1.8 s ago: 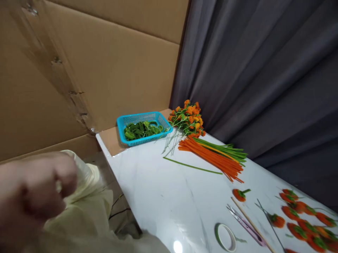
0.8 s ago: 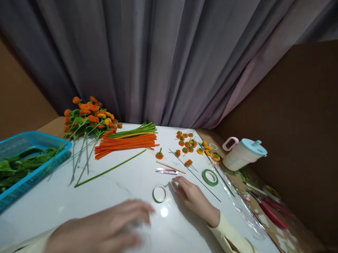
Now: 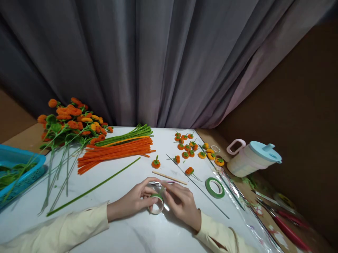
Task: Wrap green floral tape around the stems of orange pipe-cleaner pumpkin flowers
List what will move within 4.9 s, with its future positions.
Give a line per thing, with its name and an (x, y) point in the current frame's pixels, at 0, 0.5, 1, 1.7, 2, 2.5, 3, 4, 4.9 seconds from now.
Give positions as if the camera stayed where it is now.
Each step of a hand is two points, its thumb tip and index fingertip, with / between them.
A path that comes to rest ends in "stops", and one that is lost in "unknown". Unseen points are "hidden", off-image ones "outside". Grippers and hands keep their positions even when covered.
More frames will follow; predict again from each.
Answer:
orange pipe-cleaner pumpkin flower: (156, 164) (156, 164) (155, 163) (147, 171) (149, 175) (149, 184) (150, 189) stops
thin green floral tape roll: (155, 204) (168, 197) (173, 212) (166, 206) stops
left hand: (160, 199)/(162, 183) (160, 203)/(164, 193) (160, 166)/(158, 163) (150, 177)/(150, 170) (151, 180)/(151, 174) (150, 187)/(151, 182) (150, 194)/(154, 186) (146, 188)/(156, 189) (149, 189)/(156, 184)
right hand: (167, 192)/(160, 183) (171, 177)/(172, 171) (168, 194)/(163, 181) (156, 187)/(154, 185) (157, 183)/(154, 179) (156, 184)/(158, 180) (155, 184)/(155, 183) (155, 181)/(157, 182) (156, 182)/(158, 181)

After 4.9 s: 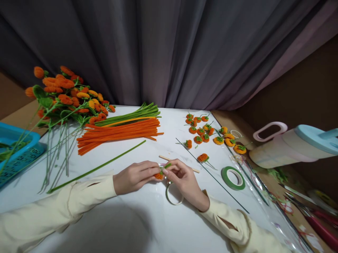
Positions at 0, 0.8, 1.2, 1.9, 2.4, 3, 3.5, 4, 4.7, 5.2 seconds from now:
orange pipe-cleaner pumpkin flower: (159, 175) (158, 171) (159, 173) (159, 172) (159, 172) (159, 173) (157, 178) (155, 180) (155, 178) (152, 179)
left hand: (155, 177)/(164, 172) (157, 173)/(162, 170) (158, 176)/(164, 171) (159, 175)/(164, 170) (162, 171)/(161, 169) (161, 170)/(161, 169) (161, 175)/(160, 173) (159, 174)/(160, 176) (156, 179)/(160, 181) (158, 182)/(154, 186)
right hand: (163, 170)/(165, 169) (165, 170)/(166, 168) (164, 169)/(166, 169) (165, 169)/(166, 168) (165, 172)/(167, 165) (164, 174)/(166, 172) (171, 179)/(160, 176) (167, 186)/(157, 186) (163, 179)/(159, 180) (166, 186)/(157, 185)

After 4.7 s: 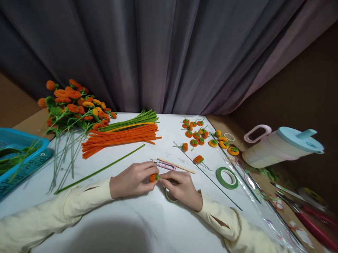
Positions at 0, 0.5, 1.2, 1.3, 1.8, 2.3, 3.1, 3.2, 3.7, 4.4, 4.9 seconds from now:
orange pipe-cleaner pumpkin flower: (154, 178) (151, 178) (152, 178) (153, 174) (150, 180) (149, 187) (147, 186) (146, 190) (148, 184) (150, 178) hidden
thin green floral tape roll: (171, 193) (171, 194) (170, 196) (170, 195) (170, 197) (170, 200) (169, 200) (170, 202) (169, 199) stops
left hand: (155, 178)/(158, 180) (157, 181)/(153, 185) (159, 171)/(158, 174) (158, 179)/(160, 169) (156, 184)/(155, 186) (158, 180)/(152, 186) (155, 188)/(154, 190) (155, 186)/(154, 192) (155, 184)/(155, 184) (157, 186)/(157, 170) (153, 180)/(163, 178)
right hand: (161, 178)/(158, 180) (164, 184)/(156, 183) (162, 181)/(156, 180) (159, 179)/(157, 182) (156, 185)/(157, 187) (164, 190)/(155, 184) (163, 187)/(154, 183) (163, 192)/(153, 187) (161, 187)/(153, 184) (163, 184)/(155, 180) (162, 185)/(155, 185)

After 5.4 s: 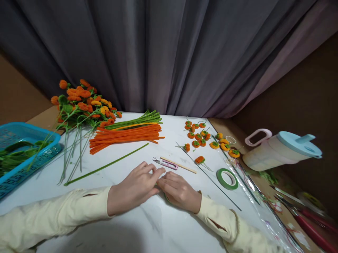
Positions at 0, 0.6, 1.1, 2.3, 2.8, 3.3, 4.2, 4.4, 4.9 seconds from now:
left hand: (155, 184)/(164, 174) (154, 179)/(176, 165) (155, 181)/(171, 174) (156, 179)/(168, 172) (154, 181)/(170, 176) (153, 183)/(162, 181) (143, 182)/(149, 190) (140, 182)/(150, 189) (142, 180)/(150, 188)
right hand: (162, 186)/(154, 184) (162, 185)/(153, 184) (160, 185)/(155, 186) (164, 183)/(157, 182) (165, 186)/(161, 189) (162, 188)/(156, 183) (158, 181)/(156, 183) (156, 182)/(156, 185) (158, 182)/(155, 187)

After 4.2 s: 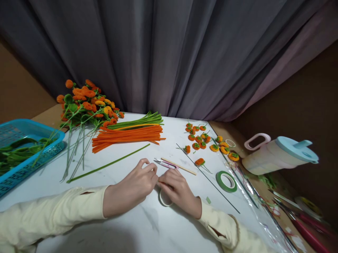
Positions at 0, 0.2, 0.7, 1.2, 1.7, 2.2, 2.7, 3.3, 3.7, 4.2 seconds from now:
thin green floral tape roll: (166, 197) (167, 192) (171, 199) (170, 198) (170, 198) (170, 197) (171, 196) (172, 198) (173, 199) (174, 200)
left hand: (145, 181)/(151, 189) (142, 182)/(152, 188) (144, 179)/(152, 187) (158, 191)/(153, 192) (157, 193)/(152, 190) (155, 178)/(154, 185) (153, 178)/(151, 187) (156, 185)/(153, 194) (154, 179)/(150, 188) (158, 173)/(155, 180)
right hand: (159, 181)/(157, 183) (157, 182)/(157, 185) (160, 182)/(156, 186) (162, 188)/(154, 188) (163, 189)/(155, 189) (163, 184)/(160, 188) (163, 186)/(156, 186) (164, 186)/(160, 187) (162, 185)/(162, 189) (162, 174)/(162, 180)

